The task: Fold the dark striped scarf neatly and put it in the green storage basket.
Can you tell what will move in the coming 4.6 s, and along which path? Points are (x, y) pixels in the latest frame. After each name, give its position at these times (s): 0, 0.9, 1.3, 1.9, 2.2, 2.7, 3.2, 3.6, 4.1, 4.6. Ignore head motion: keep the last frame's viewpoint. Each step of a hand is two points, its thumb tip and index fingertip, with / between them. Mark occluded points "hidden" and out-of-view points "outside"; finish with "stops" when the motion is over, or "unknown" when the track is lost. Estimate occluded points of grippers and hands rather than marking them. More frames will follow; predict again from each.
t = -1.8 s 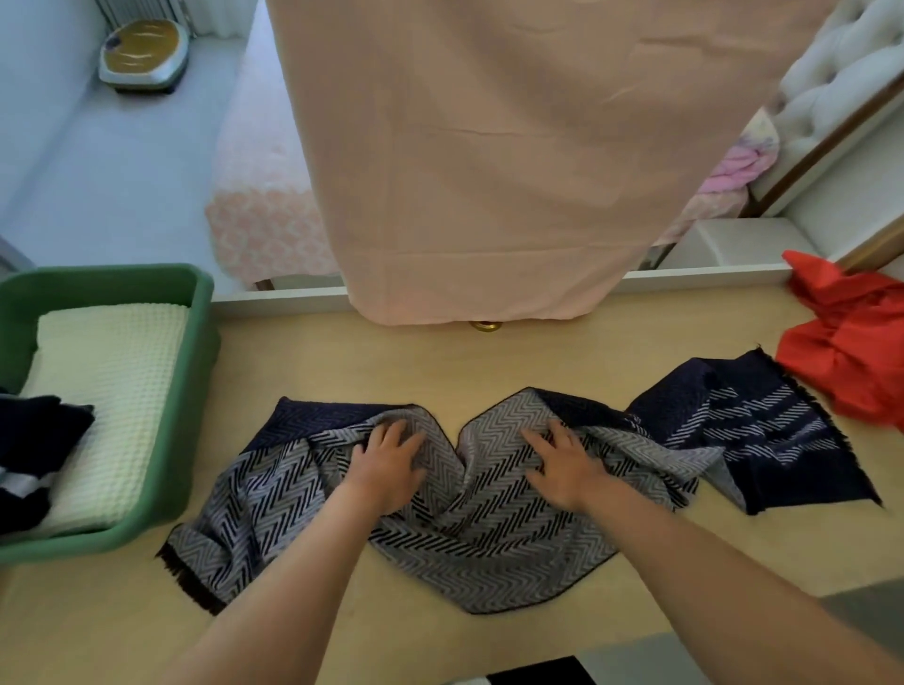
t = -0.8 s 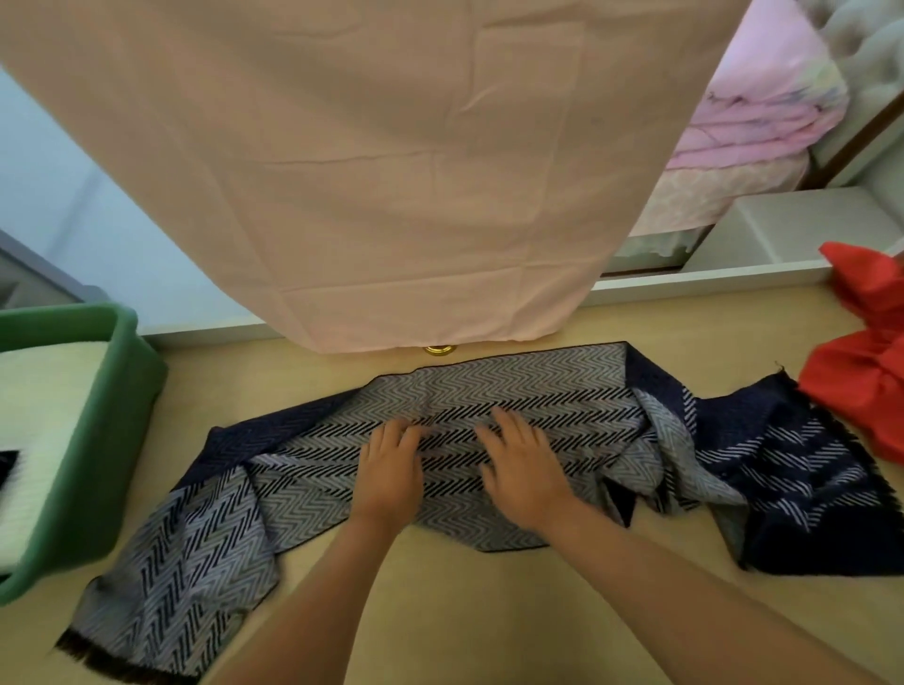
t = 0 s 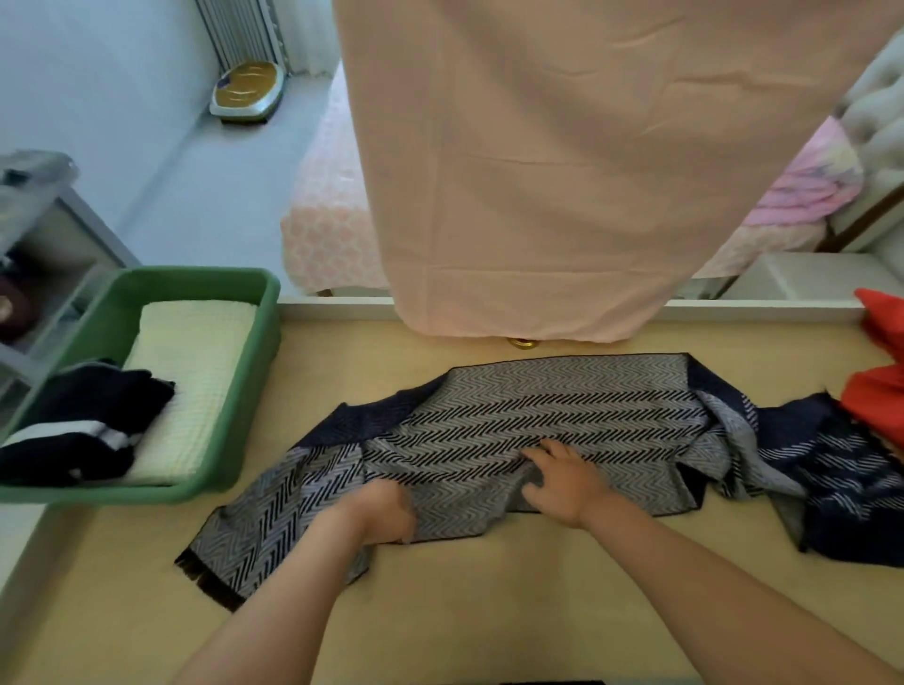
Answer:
dark striped scarf: (530, 431) (526, 429) (584, 440) (623, 431) (594, 435) (626, 438) (676, 440) (687, 438) (687, 447) (667, 457)
left hand: (403, 524)/(401, 535) (616, 434)/(619, 413) (730, 464)/(728, 448) (778, 480)/(785, 483) (767, 477)/(758, 460) (807, 474)/(794, 455) (819, 442)/(812, 403) (817, 433)/(807, 398) (833, 494)/(797, 435) (683, 471)/(663, 445)
right hand: (523, 482)/(524, 443) (738, 493)/(730, 460) (770, 489)/(765, 456) (882, 343)/(876, 319) (829, 488)/(810, 421) outside (893, 444)/(899, 440) (865, 459)/(841, 414) (847, 487)/(819, 436) (743, 478)/(722, 442)

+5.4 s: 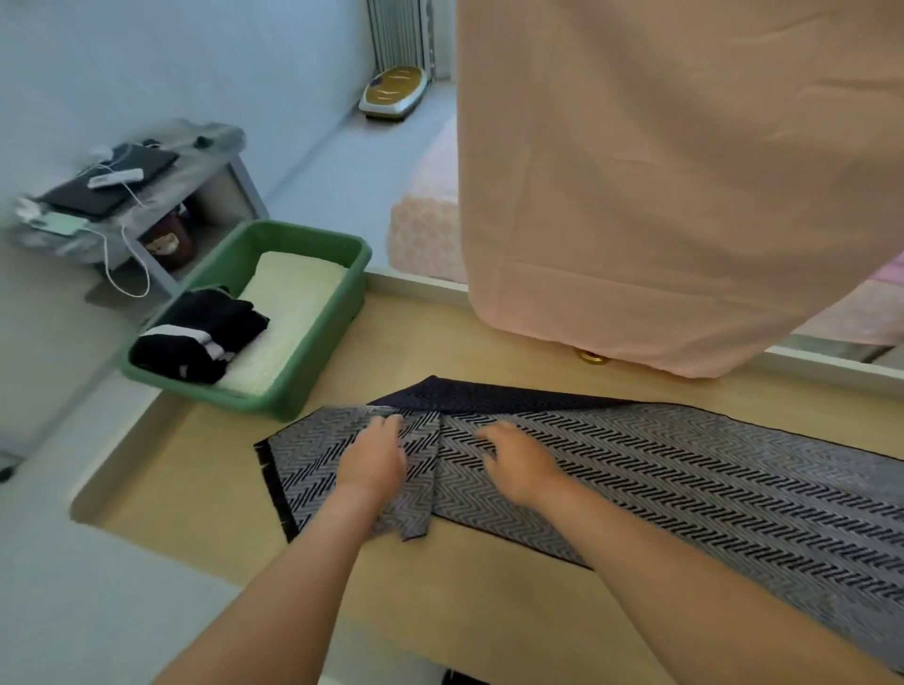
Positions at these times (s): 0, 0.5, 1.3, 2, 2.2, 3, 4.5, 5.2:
dark striped scarf: (600, 473) (556, 457) (546, 443) (527, 456) (538, 467) (833, 552) (805, 537) (753, 516)
left hand: (400, 442)/(399, 413) (367, 400)/(366, 403) (366, 425)/(368, 393) (312, 451)/(311, 445) (346, 426)/(340, 430) (634, 485)/(651, 465) (640, 472)/(638, 470) (641, 404)/(637, 396)
right hand: (484, 453)/(476, 431) (451, 388)/(453, 392) (417, 445)/(411, 406) (349, 490)/(355, 446) (344, 463)/(377, 408) (824, 492)/(805, 474) (792, 512)/(780, 509) (789, 451)/(788, 471)

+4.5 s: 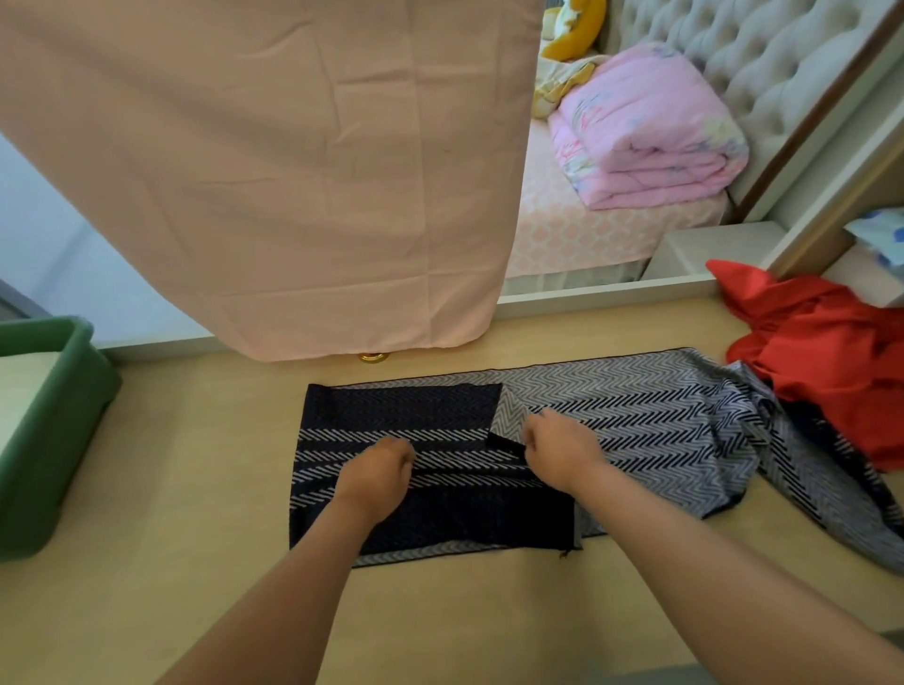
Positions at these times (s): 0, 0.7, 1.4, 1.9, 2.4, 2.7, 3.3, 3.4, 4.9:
dark striped scarf: (544, 455) (516, 451) (507, 447) (522, 446) (531, 454) (527, 456) (518, 460) (513, 467) (331, 524)
left hand: (408, 455)/(413, 452) (416, 387)/(415, 380) (408, 389)/(406, 370) (400, 546)/(391, 526) (339, 574)/(364, 538) (316, 579)/(339, 542) (274, 576)/(306, 549) (279, 589)/(308, 573) (227, 508)/(224, 480)
right hand: (529, 439)/(526, 438) (530, 384)/(533, 402) (520, 390)/(525, 361) (474, 482)/(473, 463) (482, 543)/(483, 544) (450, 551)/(449, 524) (460, 555)/(459, 549) (459, 562)/(456, 557) (346, 539)/(356, 494)

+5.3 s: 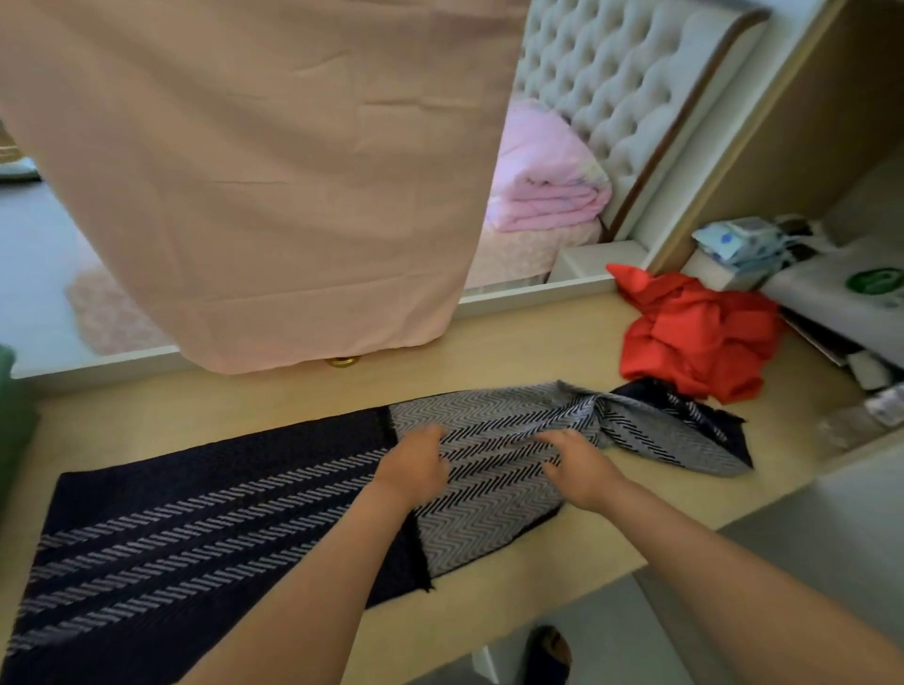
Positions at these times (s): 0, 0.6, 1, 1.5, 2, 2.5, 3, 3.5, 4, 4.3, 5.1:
dark striped scarf: (374, 494) (475, 458) (515, 438) (521, 422) (514, 415) (436, 441) (359, 495) (311, 512) (306, 518) (320, 511) (353, 502)
left hand: (445, 455)/(447, 434) (598, 416)/(597, 405) (607, 404)/(609, 417) (613, 326)/(615, 328) (635, 345)/(641, 325) (556, 339)/(565, 372) (395, 394)/(415, 393) (311, 438)/(325, 419) (414, 485)/(417, 462) (414, 480)/(413, 473) (367, 499)/(378, 505)
right hand: (542, 462)/(534, 435) (675, 417)/(657, 412) (668, 324)/(662, 327) (669, 374)/(674, 370) (640, 357)/(641, 349) (566, 363)/(566, 356) (453, 393)/(425, 365) (416, 437)/(400, 422) (520, 486)/(506, 447) (524, 480)/(507, 455) (548, 487)/(534, 467)

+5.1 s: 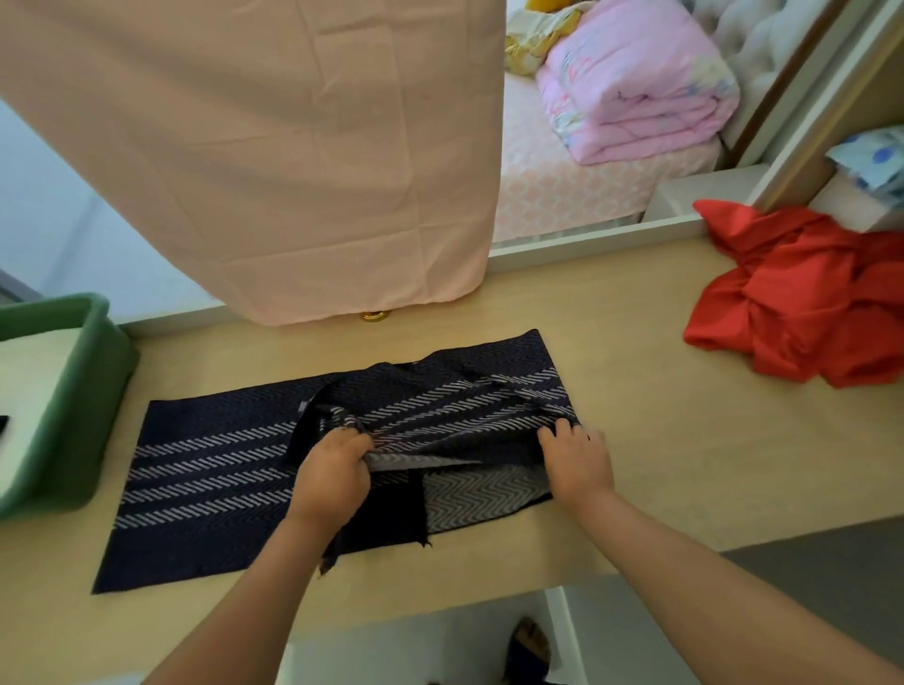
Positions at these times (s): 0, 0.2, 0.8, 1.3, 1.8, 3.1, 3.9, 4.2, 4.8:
dark striped scarf: (346, 455) (337, 460) (337, 466) (387, 427) (414, 419) (398, 430) (396, 429) (399, 432) (381, 431)
left hand: (356, 454)/(368, 460) (357, 486)/(366, 493) (488, 466)/(502, 452) (562, 400)/(558, 366) (578, 382)/(571, 342) (563, 440)/(573, 417) (442, 360)/(446, 342) (342, 380)/(347, 374) (335, 353)/(329, 345)
right hand: (559, 463)/(548, 439) (589, 473)/(573, 455) (599, 525)/(599, 494) (590, 417)/(596, 425) (622, 427)/(626, 415) (653, 451)/(642, 457) (548, 365)/(542, 331) (472, 370)/(455, 350) (392, 385)/(386, 355)

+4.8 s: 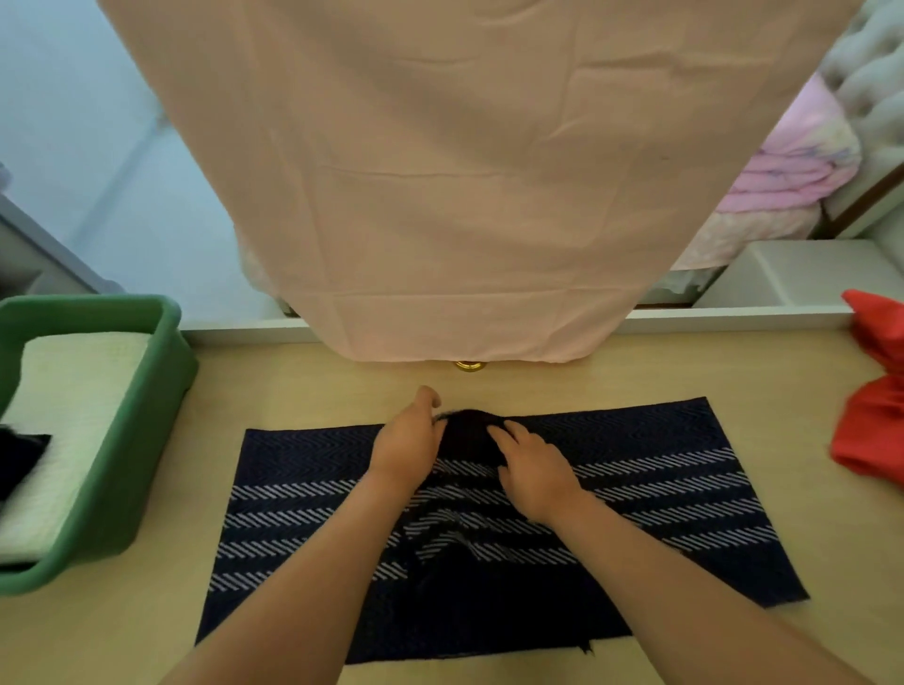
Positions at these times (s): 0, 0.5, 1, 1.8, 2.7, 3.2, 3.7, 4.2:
dark striped scarf: (487, 523) (473, 528) (462, 534) (490, 533) (491, 527) (476, 519) (490, 527) (491, 538)
left hand: (442, 418)/(434, 405) (394, 481)/(394, 453) (424, 593)/(429, 578) (410, 573)/(401, 517) (378, 425)/(377, 425) (371, 433)/(372, 413) (394, 545)/(380, 489) (248, 569)/(244, 538)
right hand: (499, 463)/(492, 422) (484, 497)/(478, 453) (481, 596)/(479, 538) (477, 626)/(469, 563) (444, 435)/(446, 423) (462, 450)/(456, 423) (475, 511)/(480, 458) (362, 547)/(350, 508)

